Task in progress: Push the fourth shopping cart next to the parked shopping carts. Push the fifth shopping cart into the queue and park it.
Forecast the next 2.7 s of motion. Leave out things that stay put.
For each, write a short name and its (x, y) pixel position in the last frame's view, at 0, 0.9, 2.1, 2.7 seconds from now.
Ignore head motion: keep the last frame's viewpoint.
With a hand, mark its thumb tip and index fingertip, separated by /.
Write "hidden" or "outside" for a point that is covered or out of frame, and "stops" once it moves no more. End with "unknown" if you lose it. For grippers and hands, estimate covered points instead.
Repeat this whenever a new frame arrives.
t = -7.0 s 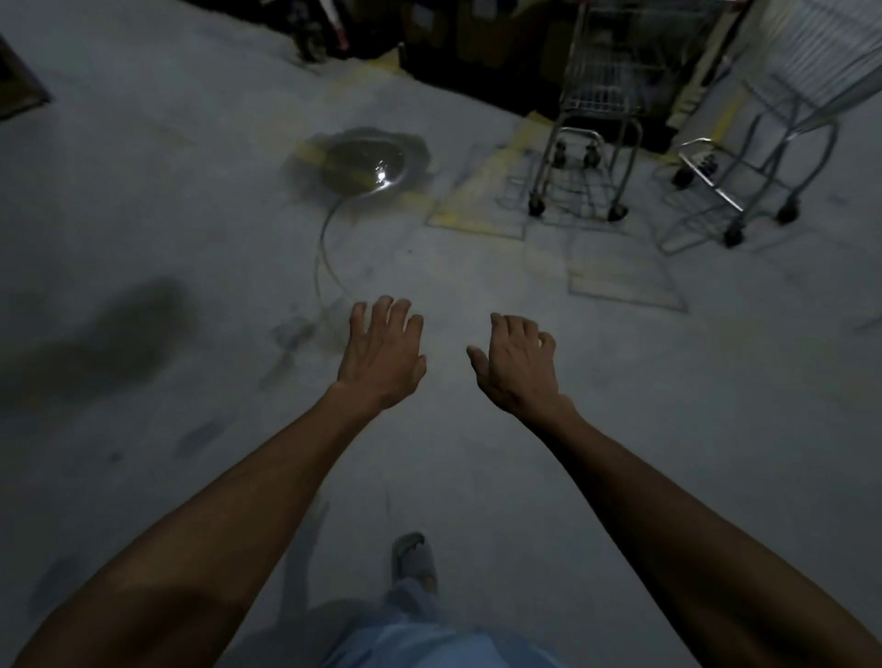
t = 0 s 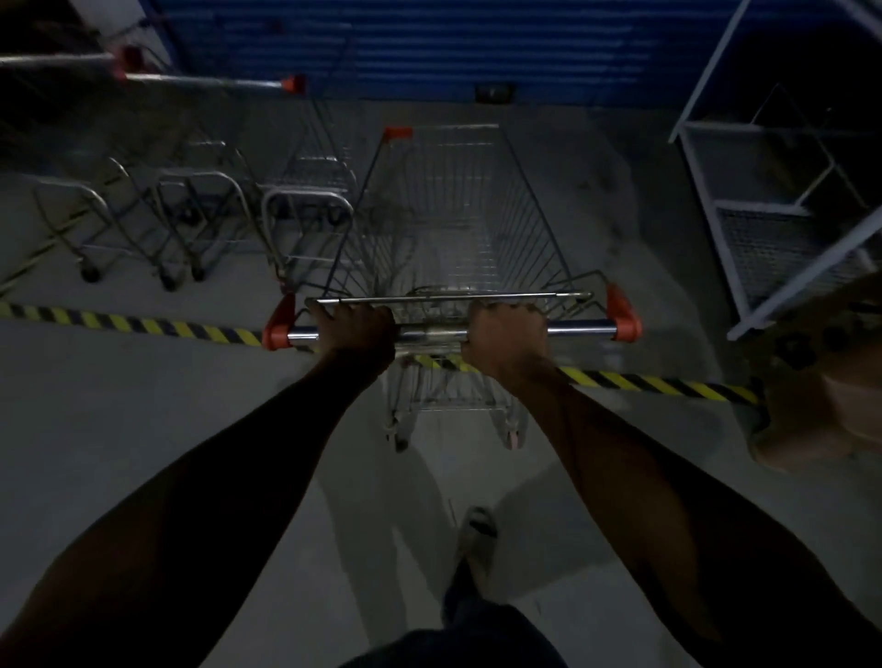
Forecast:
shopping cart with white handle label: (448, 248) (429, 75) (445, 95) hidden
left hand: (380, 326)/(369, 320) (391, 148)/(392, 121) (521, 242)/(548, 227) outside
right hand: (472, 338)/(480, 321) (444, 136)/(453, 127) (541, 257)/(579, 267) outside

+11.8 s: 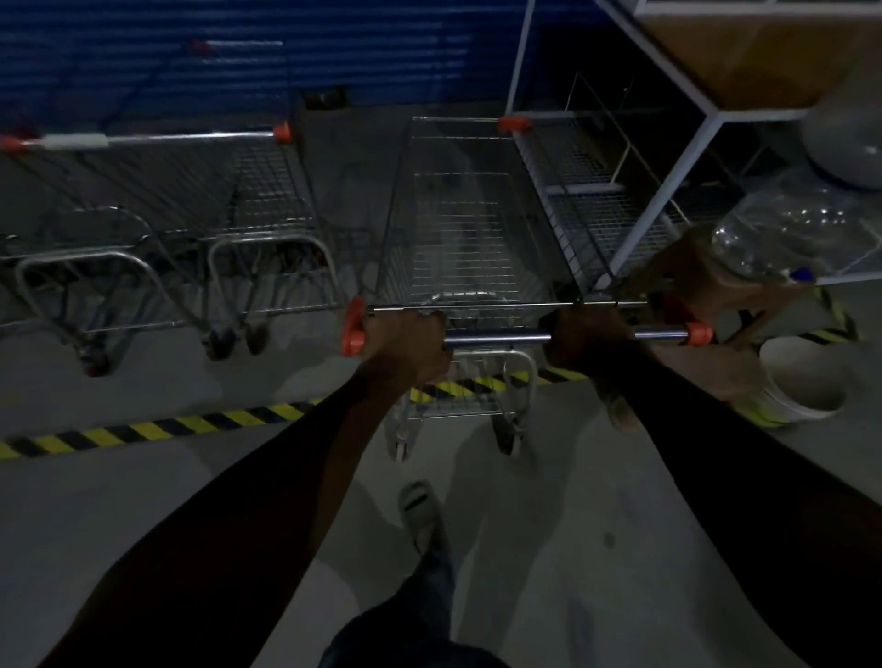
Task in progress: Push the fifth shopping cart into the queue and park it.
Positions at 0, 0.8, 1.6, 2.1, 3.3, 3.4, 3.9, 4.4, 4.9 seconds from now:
wire shopping cart with red trim: (482, 248) (462, 135) (437, 116) (431, 125) (422, 139) stops
left hand: (443, 345)/(432, 331) (450, 169)/(440, 163) (415, 138)/(411, 129) (404, 152)/(395, 141) (387, 168)/(383, 154) (390, 166)/(385, 155) (389, 174)/(384, 164) (390, 176)/(383, 164) (394, 167)/(390, 156)
right hand: (556, 339)/(561, 342) (522, 160)/(521, 162) (492, 145)/(494, 140) (480, 145)/(476, 143) (472, 166)/(468, 160) stops

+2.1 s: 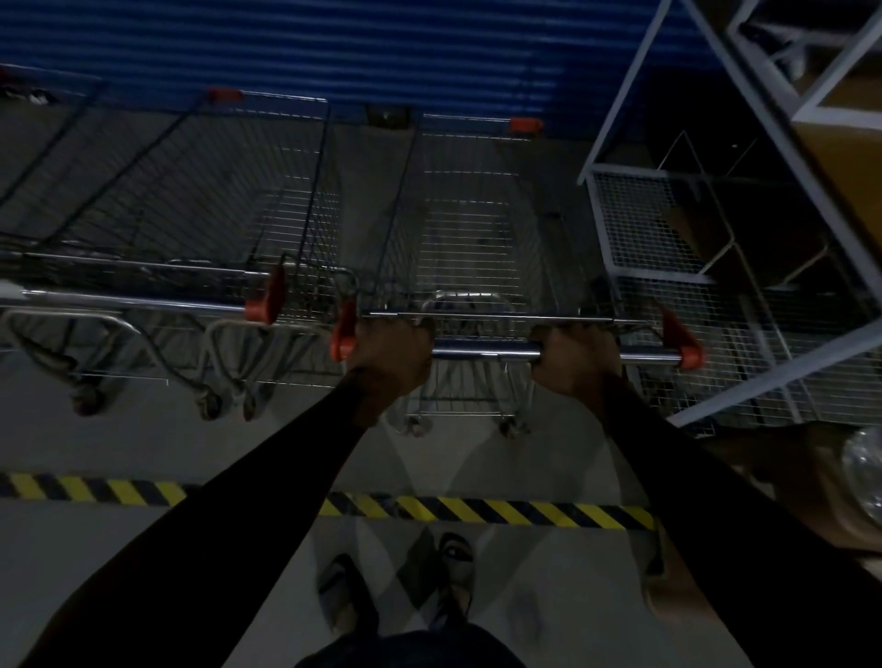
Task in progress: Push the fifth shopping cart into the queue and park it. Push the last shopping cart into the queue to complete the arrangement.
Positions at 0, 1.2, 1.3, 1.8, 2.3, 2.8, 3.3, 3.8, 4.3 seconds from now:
wire shopping cart with red trim: (482, 255) (465, 280) (465, 282) (471, 283) (471, 283) (469, 280) (472, 279) stops
left hand: (425, 354)/(416, 332) (392, 394)/(392, 365) (395, 395)/(393, 370) (391, 407)/(388, 387) (393, 408)/(387, 385) (401, 400)/(399, 375) (409, 398)/(402, 368) (436, 410)/(417, 357) (301, 369)/(296, 327)
right hand: (537, 360)/(533, 345) (518, 408)/(515, 386) (522, 412)/(521, 391) (518, 414)/(523, 393) (518, 412)/(522, 392) (520, 413)/(520, 386) (524, 407)/(524, 380) (461, 418)/(471, 348) (317, 361)/(320, 331)

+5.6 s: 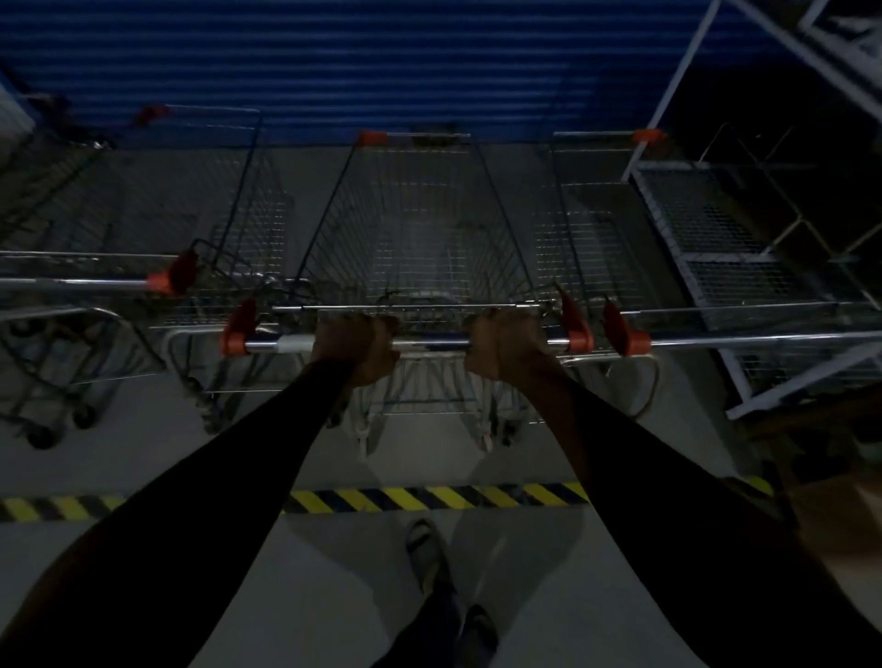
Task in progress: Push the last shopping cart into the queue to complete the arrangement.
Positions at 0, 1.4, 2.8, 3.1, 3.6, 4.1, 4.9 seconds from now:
wire shopping cart with red trim: (131, 227) (131, 227) (131, 227) (131, 227) (156, 219) (182, 230) (175, 248)
left hand: (395, 357)/(387, 332) (392, 354)/(393, 334) (332, 335)/(325, 298) (234, 305)/(234, 274) (13, 286)/(30, 242) (20, 311)/(39, 281) outside
right hand: (472, 352)/(475, 339) (484, 376)/(491, 355) (344, 314)/(347, 295) (241, 297)/(247, 273) (50, 273)/(75, 248) (83, 294)/(108, 277) (38, 335)/(80, 321)

